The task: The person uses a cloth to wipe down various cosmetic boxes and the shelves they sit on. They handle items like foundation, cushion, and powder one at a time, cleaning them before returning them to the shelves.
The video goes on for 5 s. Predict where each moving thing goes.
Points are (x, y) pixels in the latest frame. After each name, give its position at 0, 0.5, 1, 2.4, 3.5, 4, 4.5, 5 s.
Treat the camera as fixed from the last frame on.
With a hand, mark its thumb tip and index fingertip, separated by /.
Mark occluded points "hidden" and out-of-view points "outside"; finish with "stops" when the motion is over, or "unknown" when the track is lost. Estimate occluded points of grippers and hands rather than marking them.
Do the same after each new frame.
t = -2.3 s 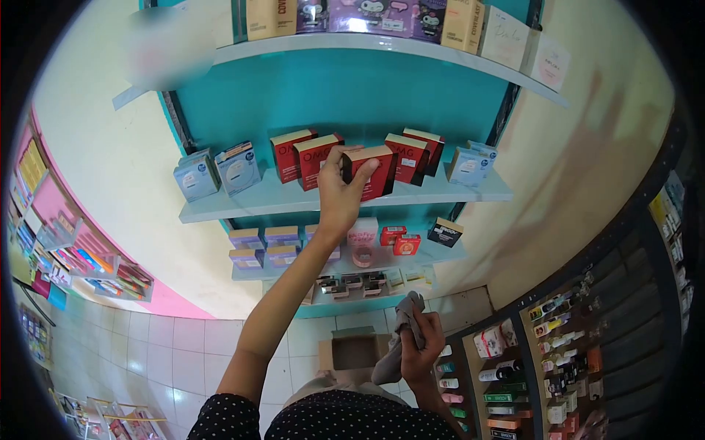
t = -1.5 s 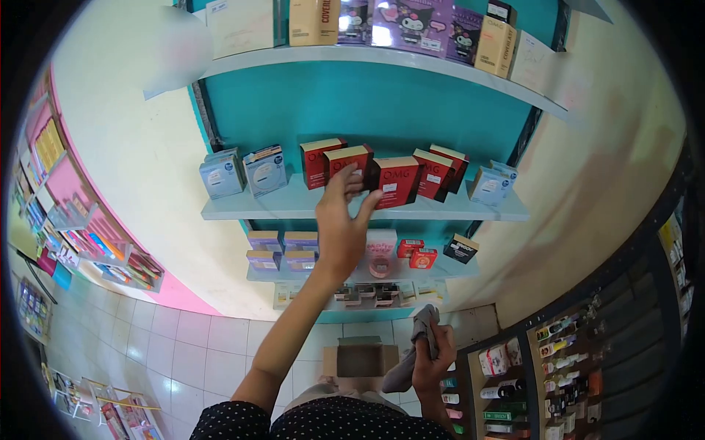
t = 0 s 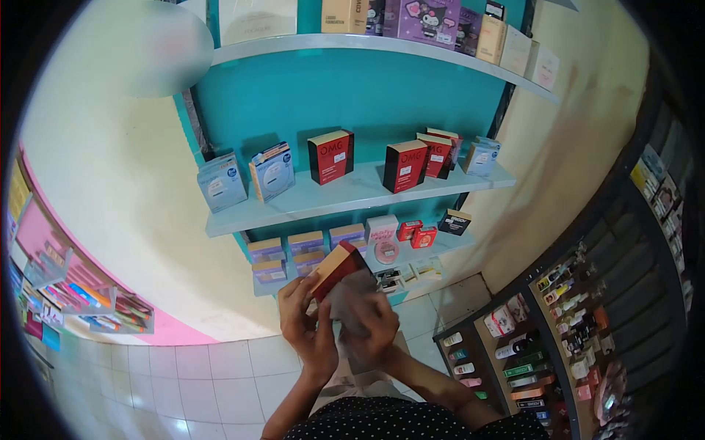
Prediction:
grey cloth: (355, 308) (360, 316) (375, 329) (407, 237) (441, 282) (461, 324) (457, 281) (425, 261)
red OMG cosmetic box: (339, 273) (346, 280) (343, 187) (358, 164) stops
red OMG cosmetic box: (331, 156) (331, 156) (331, 156) (331, 156) (327, 158) (331, 130) (382, 248) (396, 263)
left hand: (330, 300)/(314, 278) (332, 306)/(322, 283) (330, 200)/(320, 178) (352, 168)/(346, 145) (322, 152)/(317, 134) (318, 130)/(311, 112) (370, 270)/(359, 242) (403, 292)/(402, 261)
right hand: (351, 317)/(355, 283) (353, 324)/(358, 294) (374, 330)/(378, 304) (383, 188)/(425, 181) (440, 231)/(455, 218) (466, 280)/(464, 274) (481, 247)/(465, 233) (420, 280)/(424, 245)

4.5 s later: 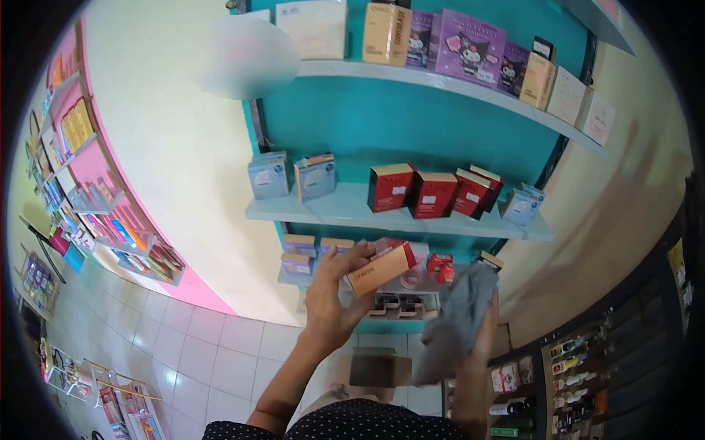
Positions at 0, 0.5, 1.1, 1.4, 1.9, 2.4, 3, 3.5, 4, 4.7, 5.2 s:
grey cloth: (455, 321) (425, 292) (427, 310) (435, 308) (440, 331) (437, 343) (403, 331) (437, 363) (441, 368) stops
red OMG cosmetic box: (381, 267) (402, 286) (443, 289) (427, 293) (424, 300) (402, 311) (391, 313) (346, 131) (370, 153) (365, 172) (365, 174)
left hand: (368, 284)/(359, 256) (399, 315)/(402, 285) (419, 318)/(422, 292) (421, 320)/(423, 296) (415, 302)/(401, 274) (377, 297)/(406, 278) (374, 302)/(400, 284) (337, 116)/(329, 104) (374, 141)/(365, 127) (376, 160)/(367, 149) (374, 166)/(364, 151)
right hand: (488, 295)/(478, 277) (417, 309)/(428, 277) (428, 326)/(439, 299) (432, 323)/(441, 298) (463, 304)/(454, 292) (438, 308)/(430, 301) (407, 329)/(413, 312) (452, 346)/(447, 344) (455, 351)/(446, 352) stops

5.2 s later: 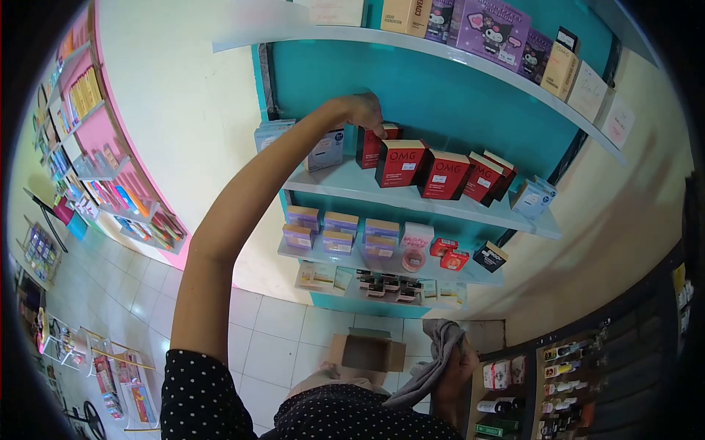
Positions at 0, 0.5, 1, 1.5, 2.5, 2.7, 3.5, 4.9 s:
grey cloth: (434, 360) (435, 360) (434, 361) (432, 360) (465, 382) (477, 380) (530, 311) (486, 339)
red OMG cosmetic box: (481, 178) (481, 178) (481, 178) (481, 178) (544, 191) (493, 284) (406, 344) (395, 356)
red OMG cosmetic box: (502, 173) (502, 173) (502, 173) (502, 173) (502, 173) (502, 173) (502, 173) (415, 318)
left hand: (385, 140)/(376, 125) (383, 141)/(377, 125) (382, 141)/(376, 126) (475, 150)/(480, 133) (543, 184)/(539, 166) (495, 273)/(487, 253) (391, 339)/(393, 328) (390, 368)/(398, 344)
right hand: (450, 341)/(441, 338) (451, 341)/(443, 339) (451, 342)/(445, 339) (449, 343)/(447, 338) (487, 363)/(478, 358) (502, 362)/(488, 355) (545, 265)/(527, 265) (445, 305)/(445, 286)

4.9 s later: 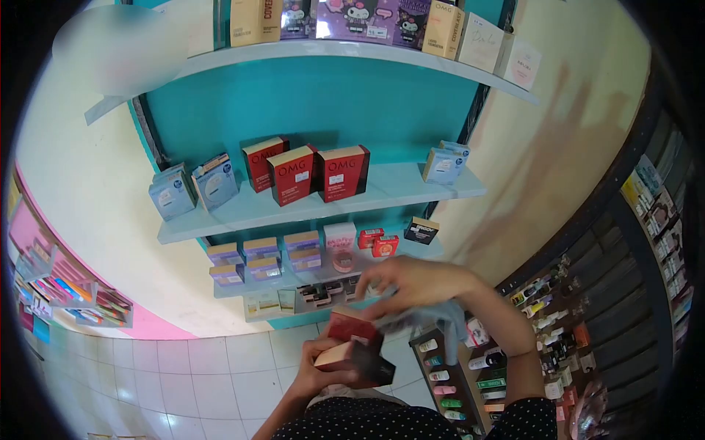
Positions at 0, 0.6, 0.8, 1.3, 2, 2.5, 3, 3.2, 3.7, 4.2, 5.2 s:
grey cloth: (435, 324) (407, 213) (415, 215) (421, 218) (412, 201) (413, 201) (405, 214) (409, 218) (397, 224) (428, 360) (459, 369)
red OMG cosmetic box: (356, 364) (312, 358) (304, 357) (317, 355) (314, 357) (310, 359) (311, 357) (315, 359) (319, 359) (357, 357) (395, 147)
red OMG cosmetic box: (354, 329) (301, 320) (292, 319) (314, 317) (314, 319) (310, 321) (312, 322) (316, 324) (321, 324) (377, 316) (454, 321)
left hand: (354, 380)/(353, 353) (309, 365)/(307, 346) (301, 365)/(299, 346) (314, 363)/(313, 345) (309, 363)/(307, 345) (306, 366)/(305, 346) (309, 364)/(307, 346) (311, 368)/(310, 348) (317, 366)/(314, 349) (362, 370)/(362, 345) (403, 150)/(393, 132)
right hand: (379, 307)/(375, 286) (370, 161)/(372, 158) (388, 179)/(380, 171) (393, 189)/(380, 180) (387, 181)/(372, 169) (382, 178)/(378, 169) (386, 180)/(381, 170) (392, 186)/(391, 179) (387, 190)/(391, 186) (380, 335)/(374, 304) (452, 330)/(449, 313)

